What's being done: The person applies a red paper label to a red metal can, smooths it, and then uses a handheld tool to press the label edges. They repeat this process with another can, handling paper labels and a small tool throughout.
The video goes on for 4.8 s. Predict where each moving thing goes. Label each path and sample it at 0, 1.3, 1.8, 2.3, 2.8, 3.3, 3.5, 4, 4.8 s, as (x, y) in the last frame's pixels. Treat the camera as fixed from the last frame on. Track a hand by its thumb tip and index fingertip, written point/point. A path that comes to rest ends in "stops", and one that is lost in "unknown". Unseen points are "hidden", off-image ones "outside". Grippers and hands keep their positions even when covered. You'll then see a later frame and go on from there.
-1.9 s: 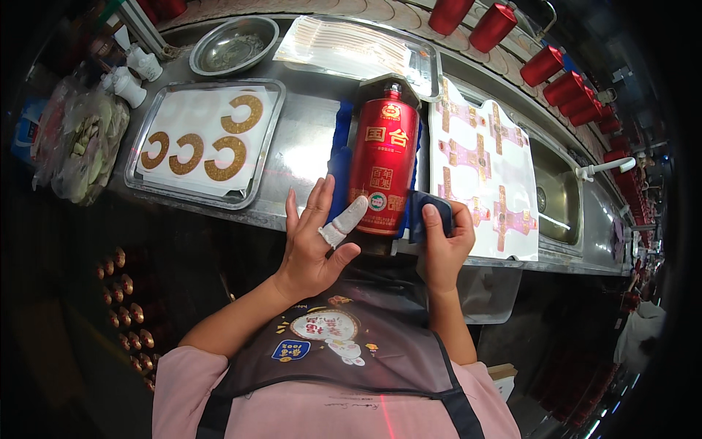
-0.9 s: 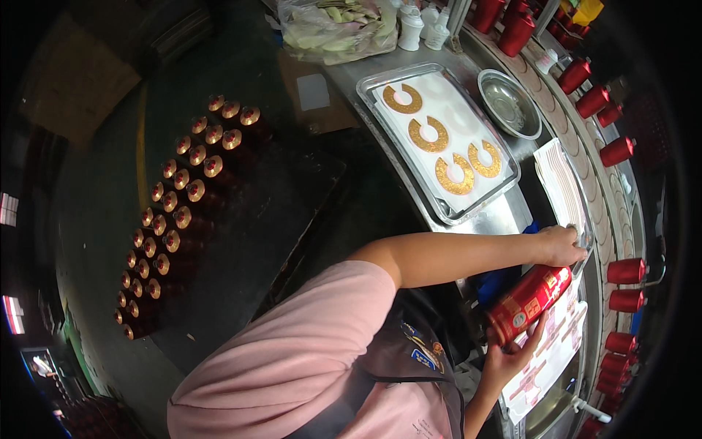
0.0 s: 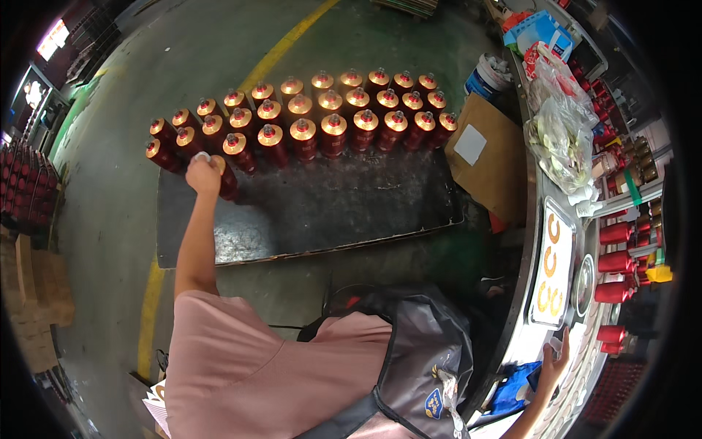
plain red metallic bottle: hidden (607, 301) (607, 301) (595, 337) (594, 344) (561, 297) (547, 293) (542, 332) (559, 352)
dark blue squeegee card: (554, 346) outside outside outside outside (486, 426) (504, 410) (507, 407) (510, 402)
left hand: (211, 159)/(207, 161) (563, 306)/(565, 302) (627, 314)/(631, 294) (612, 345)/(612, 331) (620, 321)/(615, 328) (598, 273)/(595, 289) (587, 267)/(582, 286) (572, 293)/(562, 313) (551, 364)/(573, 346)
right hand: (547, 349)/(565, 328) (498, 432)/(515, 429) outside outside (475, 436)/(480, 437) (497, 412)/(509, 408) (511, 394)/(530, 391) (534, 359)/(556, 369) (525, 383)/(534, 381)

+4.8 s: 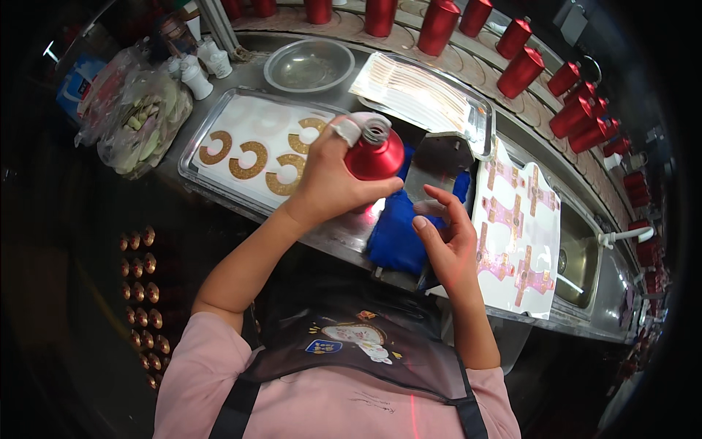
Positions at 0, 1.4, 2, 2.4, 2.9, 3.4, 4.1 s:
plain red metallic bottle: (373, 160) (378, 152) (378, 152) (378, 152) (378, 152) (378, 152) (375, 142)
dark blue squeegee card: (439, 250) (460, 232) (457, 250) (404, 267) (364, 275) (443, 206) (423, 200)
gold C-shaped decal: (306, 135) (261, 123) (236, 109) (242, 111) (331, 211) (406, 159) (401, 160)
left hand: (391, 177)/(374, 121) (245, 126)/(221, 114) (217, 109)/(214, 104) (234, 108)/(227, 101) (305, 210)/(294, 165) (371, 166)/(359, 134) (383, 164)/(359, 113)
right hand: (414, 223)/(426, 189) (447, 216)/(452, 186) (447, 224)/(453, 193) (385, 246)/(379, 218) (352, 217)/(360, 202) (431, 154)/(438, 115) (406, 166)/(438, 115)

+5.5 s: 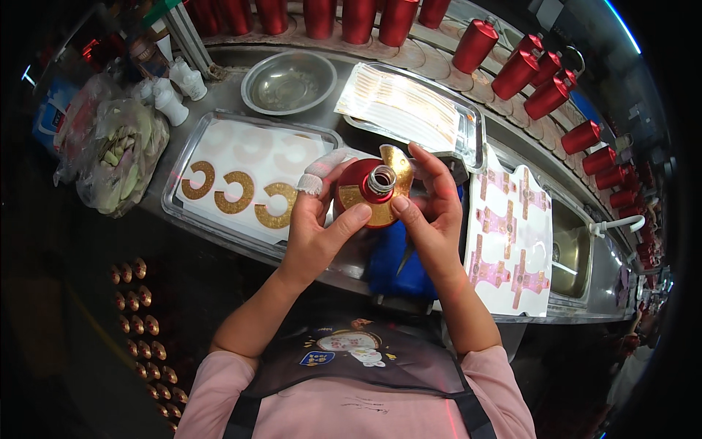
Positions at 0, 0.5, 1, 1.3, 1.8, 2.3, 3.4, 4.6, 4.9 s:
plain red metallic bottle: (367, 195) (368, 197) (371, 201) (370, 201) (380, 202) (380, 210) (398, 204) (389, 193) (379, 190)
dark blue squeegee card: (410, 247) (409, 247) (411, 241) (418, 231) (417, 229) (416, 234) (421, 250) (428, 240) (426, 229)
gold C-shaped decal: (378, 207) (381, 206) (379, 198) (378, 196) (371, 193) (371, 207) (374, 212) (373, 208) (373, 199)
left hand: (367, 208)/(348, 155) (364, 232)/(332, 178) (390, 247)/(370, 207) (394, 245)/(394, 201) (384, 227)/(360, 153) (379, 239)/(369, 164) (381, 215)/(377, 166) (384, 214)/(374, 165) (389, 207)/(380, 165)
right hand: (395, 200)/(413, 146) (386, 204)/(415, 145) (397, 192)/(409, 144) (408, 178)/(404, 135) (393, 176)/(399, 123) (390, 187)/(403, 131) (396, 196)/(395, 173) (403, 193)/(395, 173) (402, 177)/(397, 169)

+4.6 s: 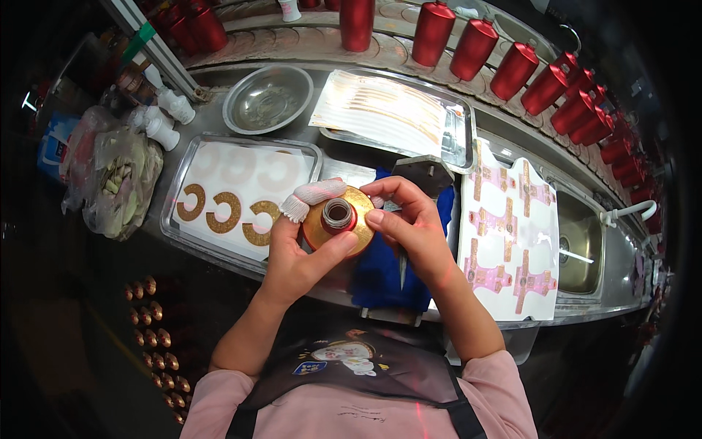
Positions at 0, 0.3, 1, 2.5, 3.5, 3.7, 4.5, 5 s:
plain red metallic bottle: (337, 224) (335, 220) (343, 240) (341, 237) (344, 230) (350, 234) (347, 240) (348, 239)
dark blue squeegee card: (401, 261) (398, 250) (399, 251) (352, 276) (375, 257) (369, 266) (366, 270) (366, 272)
gold C-shaped decal: (340, 233) (339, 223) (344, 246) (347, 243) (347, 234) (353, 240) (347, 246) (349, 245)
left hand: (350, 238)/(338, 188) (353, 232)/(343, 188) (362, 274)/(344, 206) (361, 260)/(338, 201) (355, 267)/(341, 195) (368, 259)/(334, 205) (378, 274)/(337, 208) (374, 262)/(329, 209)
right hand: (370, 215)/(364, 193) (368, 198)/(365, 188) (389, 245)/(400, 223) (363, 280)/(359, 283) (368, 260)/(370, 256) (366, 266)/(362, 266) (365, 274)/(358, 271) (365, 278)/(359, 272)

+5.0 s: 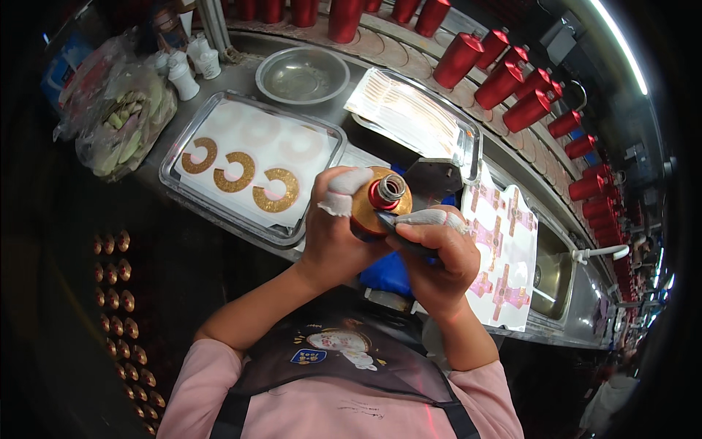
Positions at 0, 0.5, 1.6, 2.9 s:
dark blue squeegee card: (401, 233) (386, 239) (430, 220) (387, 148)
left hand: (395, 233)/(371, 172) (391, 233)/(368, 175) (388, 253)/(382, 184) (379, 251)/(368, 169)
right hand: (394, 241)/(400, 228) (388, 252)/(396, 245) (414, 217)/(427, 202) (373, 154)/(373, 140)

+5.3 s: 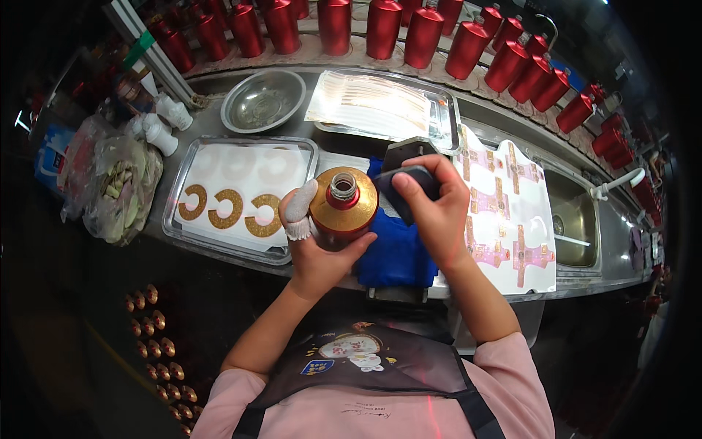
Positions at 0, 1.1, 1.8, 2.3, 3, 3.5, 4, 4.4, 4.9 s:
plain red metallic bottle: (343, 206) (410, 230) (413, 223) stops
gold C-shaped decal: (344, 210) (414, 172) stops
left hand: (370, 237)/(312, 185) (436, 209)/(397, 181) (427, 243)/(378, 174) (324, 113)/(304, 103) (307, 105)/(293, 91) (307, 105)/(294, 94) (309, 104)/(296, 92) (307, 103)/(295, 101) (304, 103)/(293, 101)
right hand: (393, 185)/(403, 174) (416, 300)/(438, 238) (418, 291)/(441, 233) (456, 266)/(459, 224) (461, 255)/(463, 218) (435, 136)/(416, 127) (433, 133)/(416, 126) (435, 133)/(418, 124) (430, 134)/(412, 125)

